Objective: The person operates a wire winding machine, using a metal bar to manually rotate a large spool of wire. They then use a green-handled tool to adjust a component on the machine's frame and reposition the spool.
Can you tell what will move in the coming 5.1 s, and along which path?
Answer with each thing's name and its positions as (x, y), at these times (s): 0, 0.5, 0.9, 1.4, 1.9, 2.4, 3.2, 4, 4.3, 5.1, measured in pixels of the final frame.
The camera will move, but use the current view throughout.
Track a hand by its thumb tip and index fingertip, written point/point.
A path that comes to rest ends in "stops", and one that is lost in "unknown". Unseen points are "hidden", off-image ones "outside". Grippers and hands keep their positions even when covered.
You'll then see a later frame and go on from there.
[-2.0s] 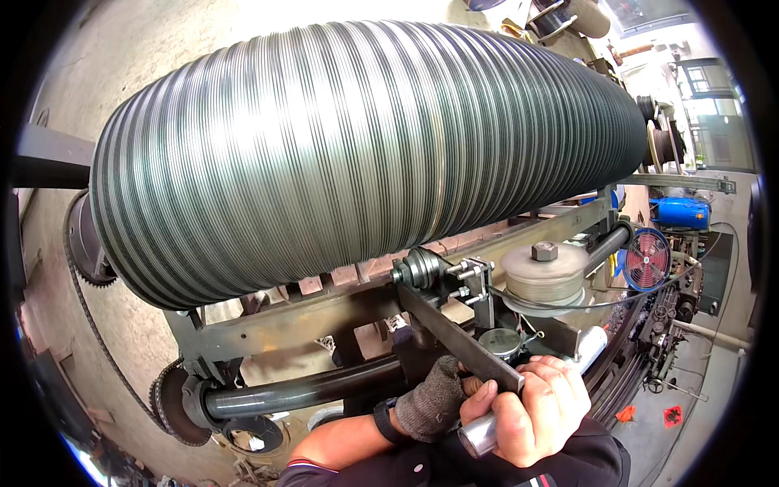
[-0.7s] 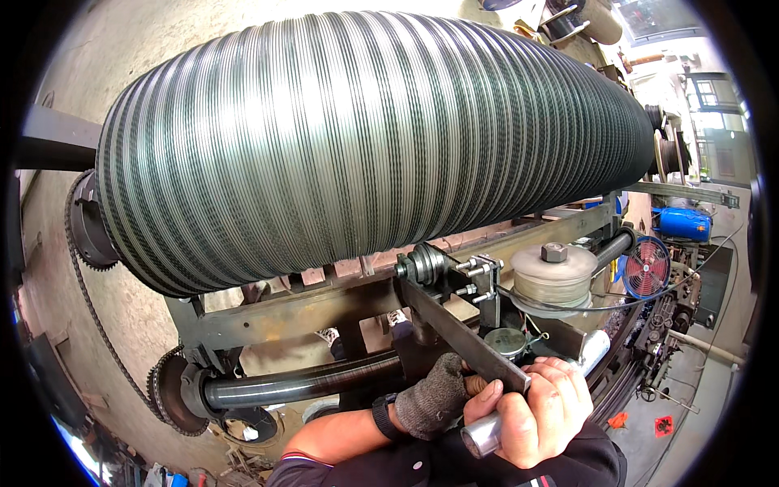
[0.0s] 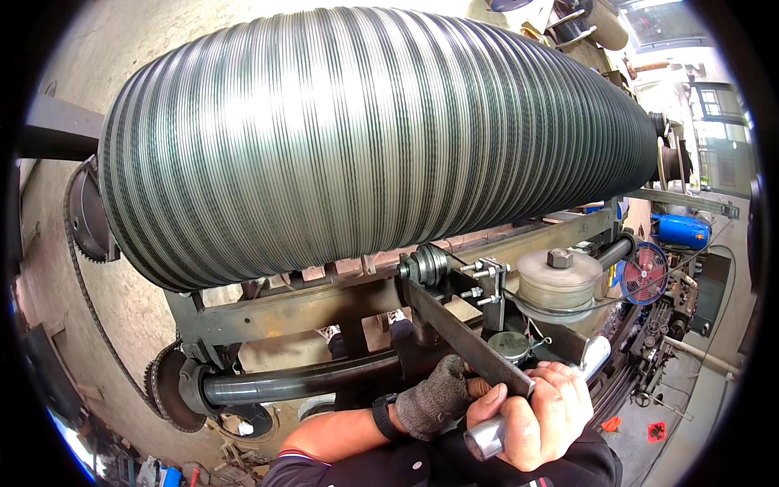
left hand: (493, 388)/(511, 384) (489, 394)/(508, 385) (485, 392)/(503, 386) (489, 402)/(509, 387) (509, 402)/(525, 382) (507, 398)/(525, 376) (498, 394)/(514, 377) (501, 400)/(518, 390) (500, 398)/(521, 391) (497, 403)/(515, 388)
right hand: (503, 379)/(516, 397) (498, 383)/(512, 397) (493, 386)/(506, 402) (495, 393)/(511, 407) (510, 388)/(519, 410) (509, 387)/(516, 407) (495, 386)/(509, 402) stops

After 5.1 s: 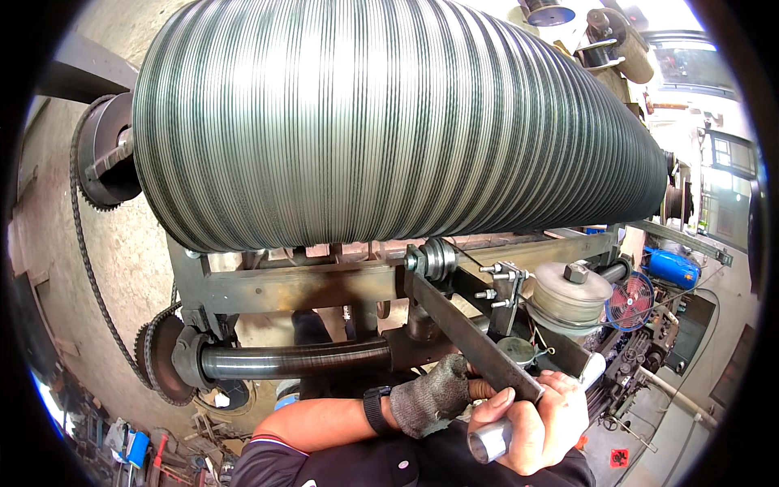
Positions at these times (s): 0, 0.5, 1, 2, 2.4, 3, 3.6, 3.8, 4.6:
metal wire-guide lever with handle: (477, 345) (476, 341) (474, 343) (474, 343) (474, 344) (474, 343) (494, 349) (488, 348) (488, 351)
left hand: (502, 400)/(518, 389) (503, 399)/(521, 384) (497, 398)/(517, 388) (500, 399)/(515, 388) (501, 401)/(514, 391) (497, 403)/(515, 398) (512, 406)/(527, 399) (509, 405)/(525, 395) (515, 415)/(531, 400)
right hand: (510, 386)/(520, 402) (510, 383)/(521, 399) (509, 384)/(521, 402) (508, 384)/(520, 403) (508, 387)/(520, 405) (510, 387)/(523, 405) (529, 390)/(540, 412) (528, 391)/(539, 413) (531, 396)/(543, 415)

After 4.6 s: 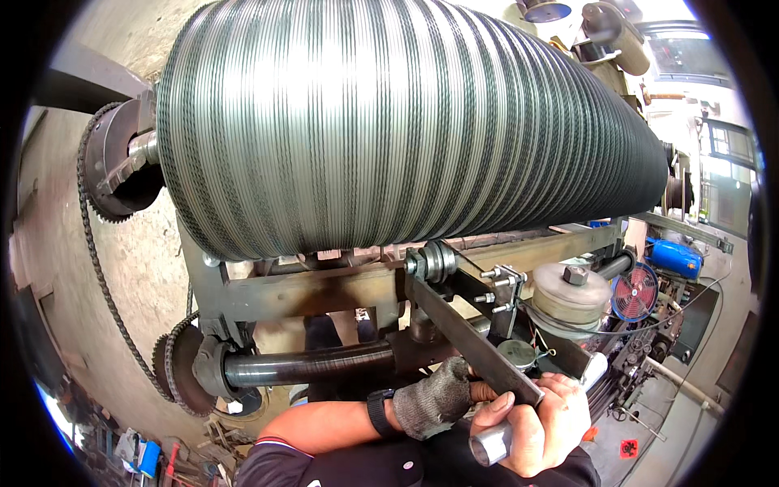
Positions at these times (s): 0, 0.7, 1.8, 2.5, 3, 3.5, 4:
metal wire-guide lever with handle: (477, 348) (466, 349) (459, 343) (457, 341) (455, 339) (463, 339) (468, 341)
left hand: (504, 405)/(519, 392) (495, 394)/(505, 389) (492, 399)/(503, 386) (491, 400)/(509, 385) (492, 395)/(500, 384) (489, 398)/(506, 385) (481, 402)/(507, 384)
right hand: (512, 388)/(523, 404) (498, 391)/(510, 407) (494, 389)/(502, 409) (496, 386)/(507, 402) (493, 388)/(503, 406) (496, 384)/(510, 403) (504, 382)/(518, 405)

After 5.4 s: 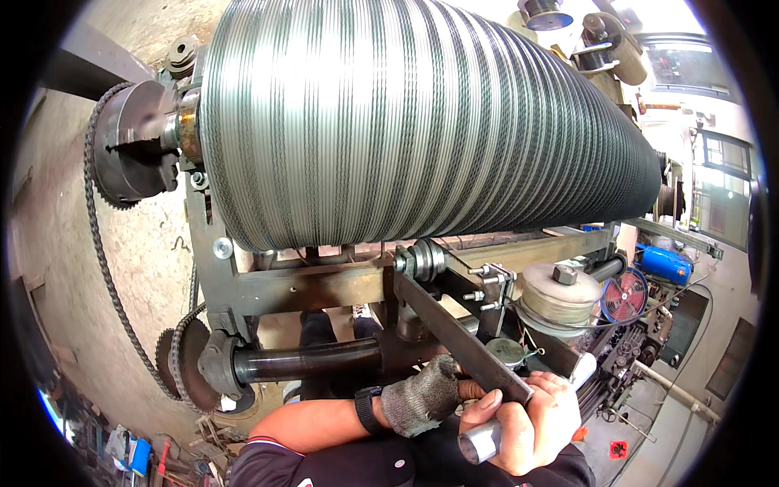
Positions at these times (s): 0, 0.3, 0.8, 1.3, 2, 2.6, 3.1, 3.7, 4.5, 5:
metal wire-guide lever with handle: (466, 345) (464, 345) (465, 346) (461, 342) (453, 339) (464, 345) (459, 343) (454, 338) (455, 340) (454, 328)
left hand: (488, 397)/(504, 389) (493, 397)/(505, 389) (491, 398)/(500, 393) (487, 400)/(502, 388) (477, 395)/(493, 379) (489, 404)/(505, 385) (493, 401)/(507, 392) (490, 386)/(501, 375) (490, 391)/(508, 377) (498, 385)/(516, 367)

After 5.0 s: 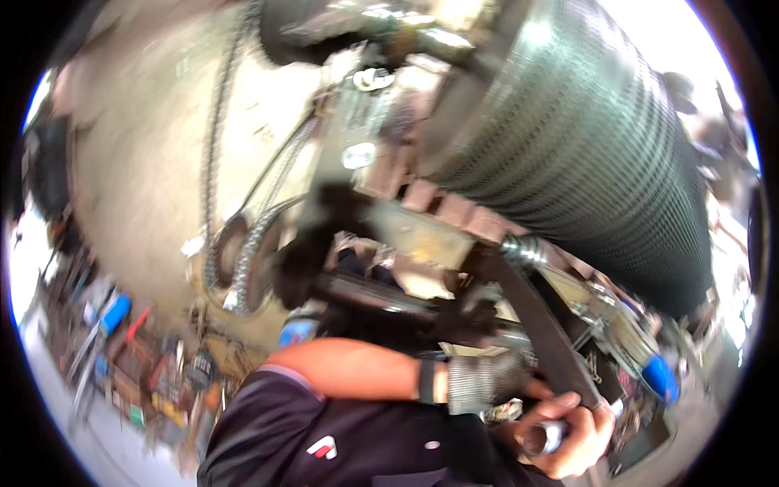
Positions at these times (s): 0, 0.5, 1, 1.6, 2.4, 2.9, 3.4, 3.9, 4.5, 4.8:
metal wire-guide lever with handle: (548, 335) (541, 331) (549, 355) (544, 352) (543, 354) (544, 356) stops
left hand: (552, 404)/(569, 394) (540, 414)/(568, 401) (543, 416)/(555, 408) (546, 410)/(551, 411) (540, 413)/(548, 414) (542, 416)/(549, 416) (540, 418)/(546, 420) (540, 421)/(550, 421) (529, 421)/(543, 422) (529, 424)/(541, 422)
right hand: (576, 393)/(572, 410) (588, 400)/(577, 417) (568, 408)/(564, 428) (564, 407)/(561, 428) (566, 409)/(564, 429) (565, 413)/(562, 433) (565, 413)/(562, 436) (564, 414)/(561, 437) stops

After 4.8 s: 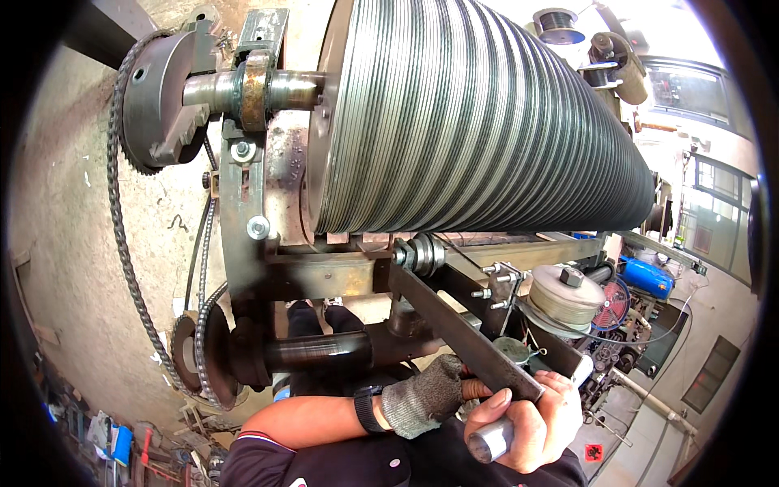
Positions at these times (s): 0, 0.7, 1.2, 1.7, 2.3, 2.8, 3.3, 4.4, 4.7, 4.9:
left hand: (496, 396)/(510, 387) (490, 398)/(507, 394) (494, 399)/(510, 394) (493, 398)/(504, 397) (478, 402)/(491, 386) (486, 397)/(493, 395) (506, 400)/(511, 390) (502, 402)/(515, 389) stops

